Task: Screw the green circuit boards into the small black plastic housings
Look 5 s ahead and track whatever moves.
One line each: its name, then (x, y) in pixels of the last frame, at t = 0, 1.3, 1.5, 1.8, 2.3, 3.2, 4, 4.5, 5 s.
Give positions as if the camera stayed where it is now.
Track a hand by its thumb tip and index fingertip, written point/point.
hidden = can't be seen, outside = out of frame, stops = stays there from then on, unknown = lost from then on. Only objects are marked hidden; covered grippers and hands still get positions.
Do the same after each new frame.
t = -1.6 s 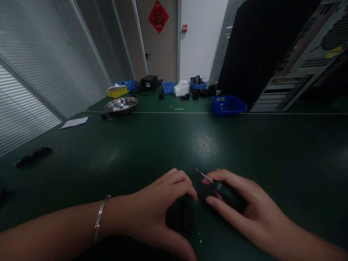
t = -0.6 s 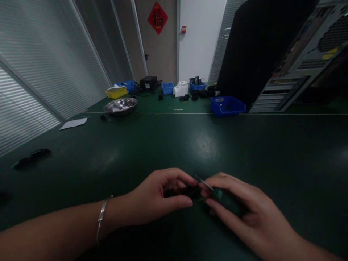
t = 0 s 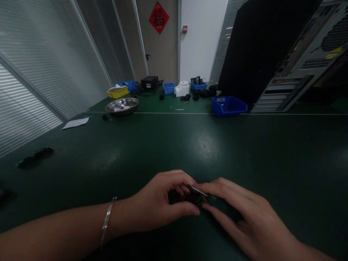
green-handled screwdriver: (216, 201) (216, 187) (218, 182) (219, 185) (220, 191) (219, 187) (218, 192) (218, 195) (218, 196)
small black plastic housing: (191, 196) (181, 162) (154, 131) (140, 128) (128, 127) (185, 169) (187, 177) (188, 180) (186, 182)
small green circuit board: (198, 201) hidden hidden hidden hidden (184, 169) (186, 177) (186, 180) (185, 181)
left hand: (200, 216)/(201, 199) (183, 167)/(184, 161) (152, 133)/(154, 130) (136, 127)/(141, 126) (125, 127)/(131, 125) (183, 171)/(191, 175) (187, 184)/(200, 174) (187, 188)/(201, 177) (187, 187)/(201, 180)
right hand: (211, 207)/(193, 194) (208, 188)/(198, 178) (213, 186)/(202, 175) (214, 187)/(205, 180) (215, 194)/(202, 185) (212, 189)/(197, 174) (212, 194)/(194, 180) (211, 199)/(194, 183) (211, 201)/(194, 185)

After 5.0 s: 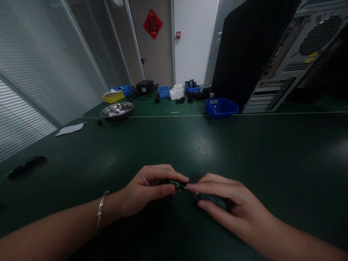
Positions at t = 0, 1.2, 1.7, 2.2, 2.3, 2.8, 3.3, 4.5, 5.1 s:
green-handled screwdriver: (206, 197) (207, 200) (209, 201) (212, 197) (212, 197) (211, 195) (209, 195) (209, 196) (211, 189)
small black plastic housing: (176, 185) (177, 187) (180, 187) (180, 187) (180, 186) (177, 174) (177, 172) (183, 180) (182, 188)
small green circuit board: (175, 184) (174, 184) (177, 185) (177, 183) (177, 182) (176, 179) (175, 177) hidden hidden
left hand: (177, 190)/(190, 182) (177, 190)/(190, 184) (178, 191)/(192, 184) (176, 193)/(185, 184) (177, 190)/(182, 183) (176, 182)/(176, 165) (176, 180)/(185, 173) (179, 181)/(188, 177) (177, 188)/(189, 184)
right hand: (200, 202)/(183, 187) (201, 207)/(183, 191) (203, 207)/(186, 192) (207, 203)/(190, 190) (207, 202)/(190, 189) (206, 200)/(189, 188) (203, 199)/(188, 187) (202, 198)/(185, 187) (204, 190)/(192, 181)

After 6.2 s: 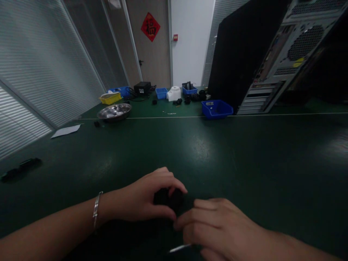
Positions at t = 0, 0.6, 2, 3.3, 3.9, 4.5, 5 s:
green-handled screwdriver: (198, 246) (197, 230) (206, 218) (210, 200) (210, 198) (213, 202) (211, 196)
small black plastic housing: (176, 199) (177, 191) (175, 212) (176, 184) (163, 167) (119, 134) (138, 137)
small green circuit board: hidden hidden (185, 220) (175, 185) (164, 166) hidden hidden
left hand: (179, 226)/(187, 197) (178, 213)/(189, 185) (190, 249)/(192, 222) (181, 199)/(186, 177) (165, 161)/(173, 158) (118, 133)/(119, 128) (137, 137)/(140, 130)
right hand: (195, 244)/(183, 250) (199, 231)/(183, 233) (201, 220)/(188, 222) (202, 203)/(191, 200) (200, 200)/(189, 197) (203, 206)/(195, 203) (201, 200)/(193, 197)

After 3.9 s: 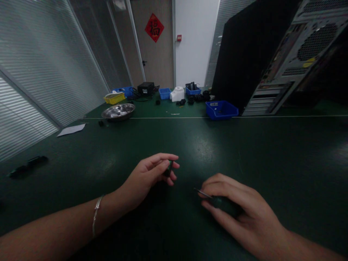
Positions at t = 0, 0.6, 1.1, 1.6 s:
green-handled screwdriver: (219, 202) (222, 206) (219, 200) (210, 191)
small black plastic housing: (169, 168) (124, 134) (142, 138) (180, 177)
left hand: (170, 162)/(179, 159) (123, 133)/(124, 128) (141, 137)/(144, 131) (177, 175)/(186, 169)
right hand: (207, 204)/(197, 200) (211, 210)/(203, 206) (208, 203)/(201, 201) (205, 196)/(190, 181)

